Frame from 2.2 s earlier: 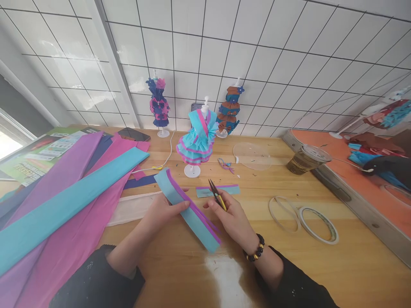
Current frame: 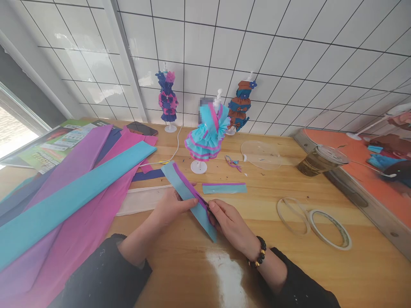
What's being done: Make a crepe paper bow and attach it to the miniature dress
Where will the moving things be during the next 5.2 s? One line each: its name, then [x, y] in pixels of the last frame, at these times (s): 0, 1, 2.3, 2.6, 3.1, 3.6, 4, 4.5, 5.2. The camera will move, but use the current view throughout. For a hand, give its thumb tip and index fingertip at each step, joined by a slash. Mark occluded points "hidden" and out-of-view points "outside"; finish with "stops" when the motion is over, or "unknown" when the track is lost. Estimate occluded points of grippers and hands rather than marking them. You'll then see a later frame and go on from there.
long blue crepe paper strip with purple edge: [189, 201] [190, 203] [193, 204] [195, 207] [197, 209] [200, 212] [199, 211] [203, 217] [203, 216]
left hand: [199, 197]/[195, 184] [200, 199]/[197, 186] [197, 195]/[194, 183] [199, 198]/[198, 186] [201, 198]/[198, 185] [200, 197]/[200, 192] [196, 195]/[193, 182] [199, 197]/[196, 184] [200, 198]/[197, 185]
right hand: [211, 201]/[212, 219] [210, 203]/[209, 217] stops

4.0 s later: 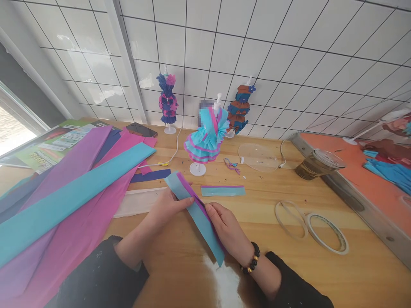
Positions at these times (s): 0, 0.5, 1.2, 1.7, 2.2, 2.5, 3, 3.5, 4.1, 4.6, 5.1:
long blue crepe paper strip with purple edge: [197, 214] [201, 219] [201, 219] [201, 220] [204, 225] [205, 225] [204, 225] [205, 227] [205, 227] [205, 226] [207, 230]

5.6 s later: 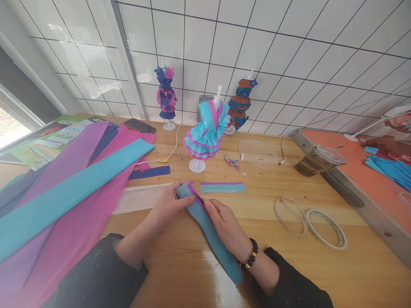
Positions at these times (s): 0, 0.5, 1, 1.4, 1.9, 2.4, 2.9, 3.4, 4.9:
long blue crepe paper strip with purple edge: [209, 230] [209, 231] [209, 231] [212, 237] [212, 238] [213, 238] [217, 245] [217, 245] [219, 241]
black and yellow thread snips: hidden hidden [200, 200] [201, 199] [201, 200] [201, 201] [202, 200] [202, 200] [215, 193]
right hand: [206, 201]/[204, 214] [207, 201]/[207, 216] [206, 201]/[206, 216] [207, 201]/[203, 213] [207, 201]/[205, 214] [207, 201]/[206, 215] [207, 201]/[205, 214] [207, 201]/[207, 215] [221, 191]/[216, 202]

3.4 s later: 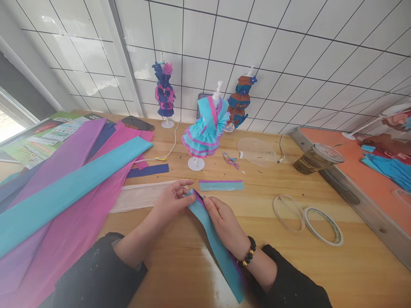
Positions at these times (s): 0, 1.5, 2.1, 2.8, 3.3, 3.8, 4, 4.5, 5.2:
long blue crepe paper strip with purple edge: [216, 243] [217, 239] [216, 234] [210, 230] [210, 234] stops
black and yellow thread snips: [200, 198] [214, 191] [268, 176] [252, 179] [217, 216] [225, 197] [226, 190] [237, 180] [258, 141]
thin purple paper trimming: hidden hidden hidden [247, 175] [215, 218] [196, 200] [194, 203] [203, 202] [236, 157]
left hand: [197, 195]/[195, 182] [196, 194]/[194, 180] [197, 192]/[193, 178] [191, 189]/[187, 173] [200, 205]/[210, 204] [183, 180]/[185, 183] [187, 183]/[190, 189] [197, 194]/[200, 198] [189, 186]/[192, 190]
right hand: [206, 199]/[205, 213] [220, 189]/[214, 200] [273, 168]/[263, 172] [260, 170]/[250, 184] [218, 195]/[222, 231] [227, 198]/[211, 195] [216, 200]/[213, 187] [225, 187]/[223, 187] [247, 143]/[249, 147]

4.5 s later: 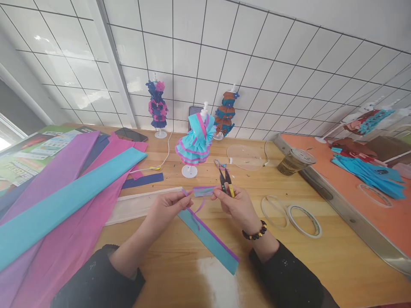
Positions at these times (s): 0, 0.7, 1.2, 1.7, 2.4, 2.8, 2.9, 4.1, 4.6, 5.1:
long blue crepe paper strip with purple edge: [205, 237] [205, 237] [205, 237] [206, 238] [199, 240] [196, 238] [197, 238] [216, 211] [189, 208] [176, 199]
black and yellow thread snips: [227, 184] [244, 148] [247, 176] [241, 197] [206, 203] [204, 207] [204, 207] [236, 190] [218, 204] [195, 242]
thin purple paper trimming: [198, 207] [226, 163] [223, 168] stops
left hand: [192, 199]/[194, 203] [184, 192]/[187, 196] [162, 180]/[172, 180] [183, 199]/[181, 178] [188, 199]/[181, 177] [183, 191]/[177, 178] [177, 186]/[175, 177] [205, 233]/[209, 229] [200, 214]/[203, 200] [191, 203]/[192, 198]
right hand: [216, 191]/[215, 191] [235, 151]/[237, 154] [234, 181]/[239, 181] [229, 206]/[232, 204] [192, 219]/[200, 211] [191, 223]/[199, 216] [192, 224]/[199, 216] [220, 200]/[225, 197] [208, 209]/[209, 211] [196, 242]/[193, 232]

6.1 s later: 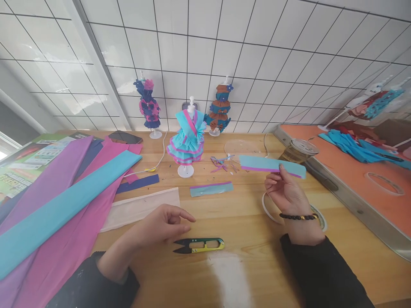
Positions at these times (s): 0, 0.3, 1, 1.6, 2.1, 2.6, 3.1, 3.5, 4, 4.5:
long blue crepe paper strip with purple edge: [273, 166] [263, 188] [242, 235] [233, 225] [242, 212] [238, 197] [225, 193] [214, 197] stops
left hand: [190, 227]/[196, 223] [186, 204]/[188, 201] [197, 186]/[195, 190] [196, 186]/[197, 180] [205, 190]/[206, 183] [222, 210]/[219, 194] [206, 203]/[211, 186] [193, 195]/[193, 177] stops

